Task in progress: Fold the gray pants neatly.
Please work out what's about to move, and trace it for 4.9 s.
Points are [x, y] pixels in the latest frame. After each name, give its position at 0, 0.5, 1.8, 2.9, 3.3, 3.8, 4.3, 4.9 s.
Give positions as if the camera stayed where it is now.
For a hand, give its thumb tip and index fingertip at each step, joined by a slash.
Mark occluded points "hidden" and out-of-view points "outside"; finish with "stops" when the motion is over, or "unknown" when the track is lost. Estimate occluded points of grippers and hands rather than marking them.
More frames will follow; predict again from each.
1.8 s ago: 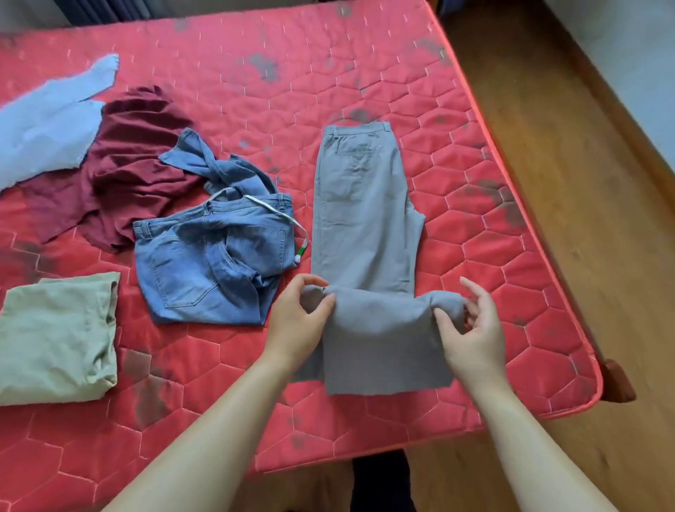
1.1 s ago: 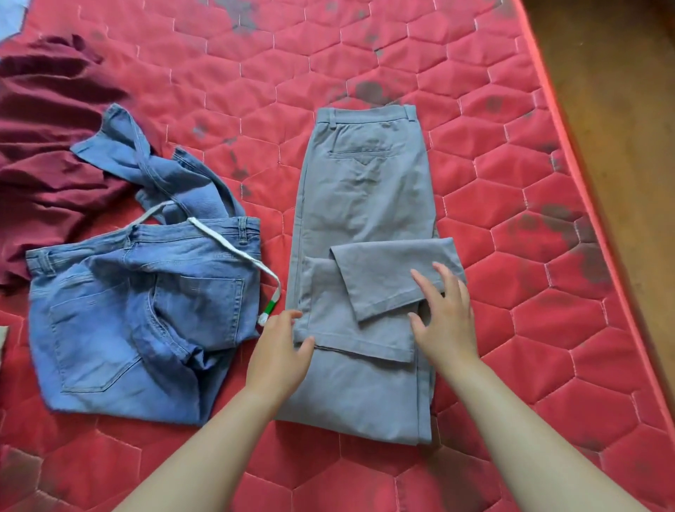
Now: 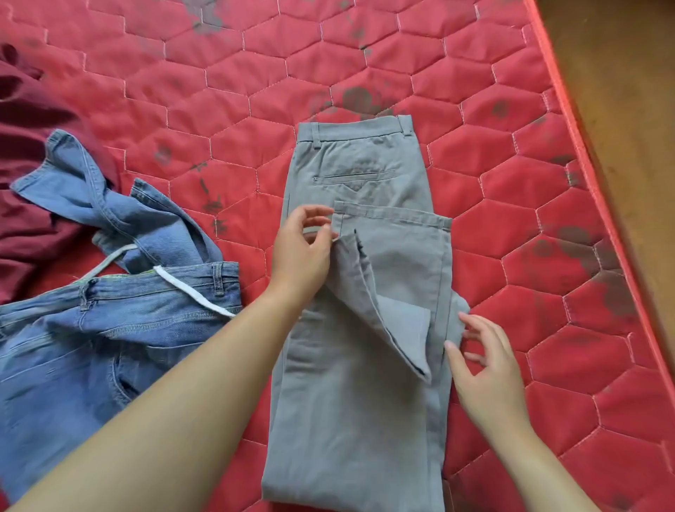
gray pants: [364, 311] [363, 314] [357, 287] [358, 447] [375, 347] [374, 330] [372, 345] outside
left hand: [328, 225]/[335, 210] [311, 315]/[292, 288] [329, 372]/[322, 336] outside [312, 265]/[293, 243] [293, 299]/[292, 288] [328, 326]/[285, 286] outside/[126, 466]
right hand: [448, 344]/[455, 313] [404, 297]/[430, 270] [383, 370]/[393, 329] outside [452, 260]/[457, 239] [446, 315]/[465, 295] [406, 337]/[443, 300] [347, 494]/[369, 435]

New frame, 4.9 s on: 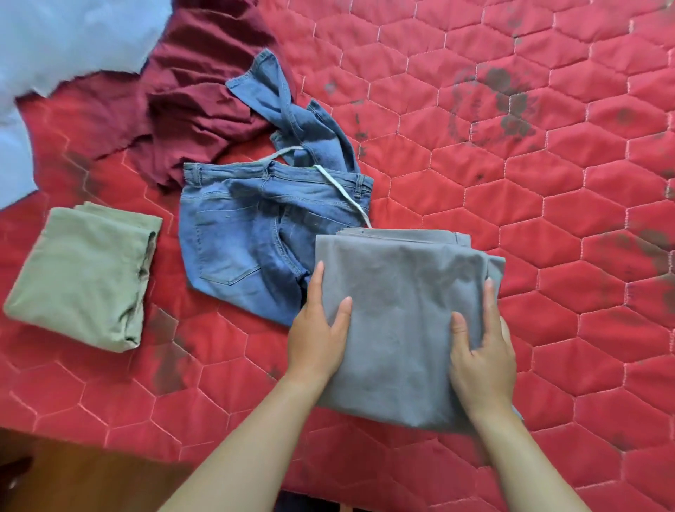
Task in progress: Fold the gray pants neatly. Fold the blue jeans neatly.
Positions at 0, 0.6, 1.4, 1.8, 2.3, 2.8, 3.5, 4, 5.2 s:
gray pants: [406, 327] outside outside stops
blue jeans: [269, 216] [269, 216] [269, 216] [269, 216] [269, 216] [270, 221] [268, 232] [160, 178] hidden
left hand: [348, 299]/[321, 260] [6, 255]/outside [90, 253]/[81, 224] [146, 212]/[147, 189] [253, 174]/[256, 161] [247, 177]/[245, 173] [225, 188]/[217, 183] [84, 133]/[58, 133] unknown
right hand: [455, 315]/[489, 276] [104, 283]/[111, 238] [105, 257]/[118, 228] [250, 211]/[271, 186] [298, 199]/[311, 187] [341, 148]/[341, 148] [337, 195]/[347, 189] [340, 161]/[336, 149] unknown

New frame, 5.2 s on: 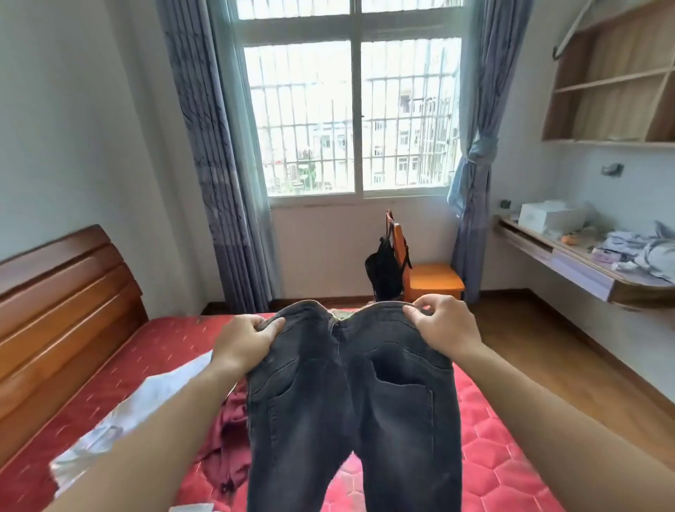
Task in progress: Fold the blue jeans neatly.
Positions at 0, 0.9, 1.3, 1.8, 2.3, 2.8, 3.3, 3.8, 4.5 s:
blue jeans: [353, 406] [331, 462] [314, 449] [321, 396] [307, 360] [300, 331] [277, 358] [278, 365] [287, 360]
left hand: [282, 319]/[266, 345] [241, 396]/[253, 396] [297, 398]/[305, 396] [326, 338]/[333, 326] [301, 283]/[312, 270] [284, 247]/[279, 238] [281, 276]/[279, 274] [268, 284]/[268, 285] [271, 275]/[272, 278]
right hand: [404, 305]/[408, 311] [426, 398]/[420, 399] [340, 398]/[337, 409] [338, 349]/[333, 326] [334, 309]/[351, 263] [314, 264]/[318, 233] [330, 300]/[323, 283] [335, 317]/[329, 306] [329, 312]/[338, 289]

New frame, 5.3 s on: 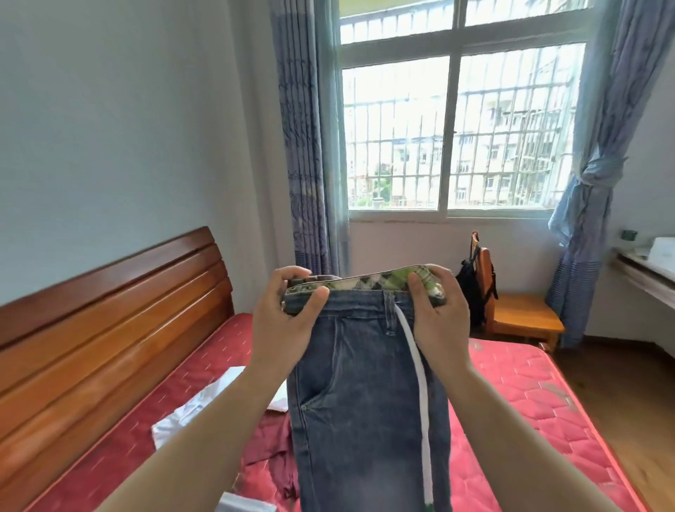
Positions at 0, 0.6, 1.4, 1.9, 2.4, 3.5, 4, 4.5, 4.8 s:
blue jeans: [369, 401] outside outside outside outside [469, 503] outside outside outside
left hand: [325, 290]/[313, 274] [270, 498]/[237, 370] [464, 409]/[453, 383] [451, 481]/[429, 449] outside outside/[430, 498] outside outside outside
right hand: [410, 275]/[414, 273] outside [591, 459]/[592, 431] [505, 485]/[518, 472] outside outside outside outside outside

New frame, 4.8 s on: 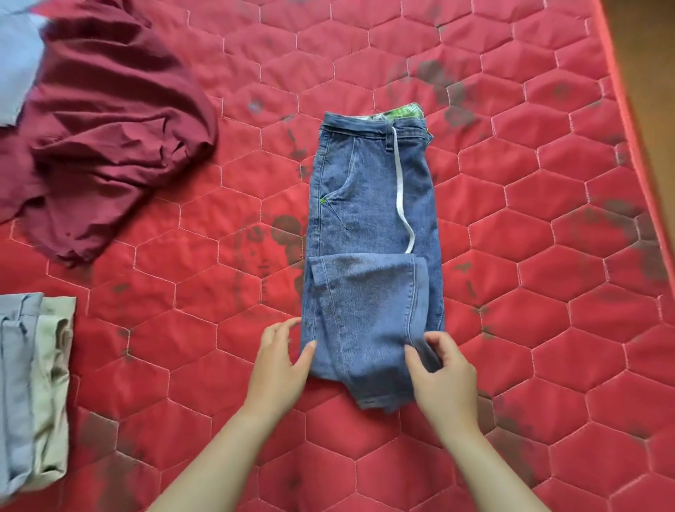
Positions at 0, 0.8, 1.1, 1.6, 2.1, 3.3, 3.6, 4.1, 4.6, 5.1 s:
blue jeans: [372, 264] [371, 270] [371, 270] [371, 270] [371, 261] [369, 271] [370, 274] [374, 338] [187, 377] outside
left hand: [313, 343]/[302, 317] [328, 254]/[306, 225] [327, 267]/[316, 228] [321, 375]/[307, 322] [320, 416]/[324, 392] [352, 258]/[303, 219] [349, 254]/[304, 218] [344, 317]/[305, 279] [72, 384]/[15, 336] outside
right hand: [407, 350]/[415, 350] [397, 248]/[430, 227] [397, 268]/[430, 239] [403, 390]/[433, 343] [403, 425]/[395, 402] [392, 249]/[408, 213] [391, 253]/[414, 217] [380, 329]/[410, 288] [132, 395]/[164, 328] outside

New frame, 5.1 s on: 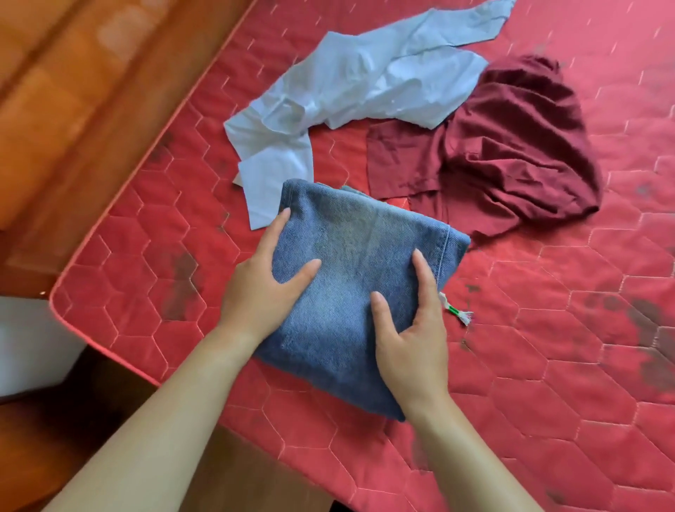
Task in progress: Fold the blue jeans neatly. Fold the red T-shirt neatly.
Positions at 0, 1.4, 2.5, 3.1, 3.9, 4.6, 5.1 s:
blue jeans: [353, 290] [399, 282] stops
dark red shirt: [496, 148] [496, 148] [487, 218] [506, 259] [506, 260] [511, 265] [543, 279]
left hand: [318, 262]/[287, 207] [410, 238]/[405, 219] [439, 243]/[433, 233] [479, 262]/[479, 246] [511, 258]/[517, 236] [520, 276]/[525, 264] [627, 299]/[644, 288]
right hand: [372, 295]/[413, 249] [457, 257]/[471, 243] [482, 259]/[501, 234] [554, 360]/[566, 337] [621, 330]/[629, 313] [599, 332]/[598, 329] outside

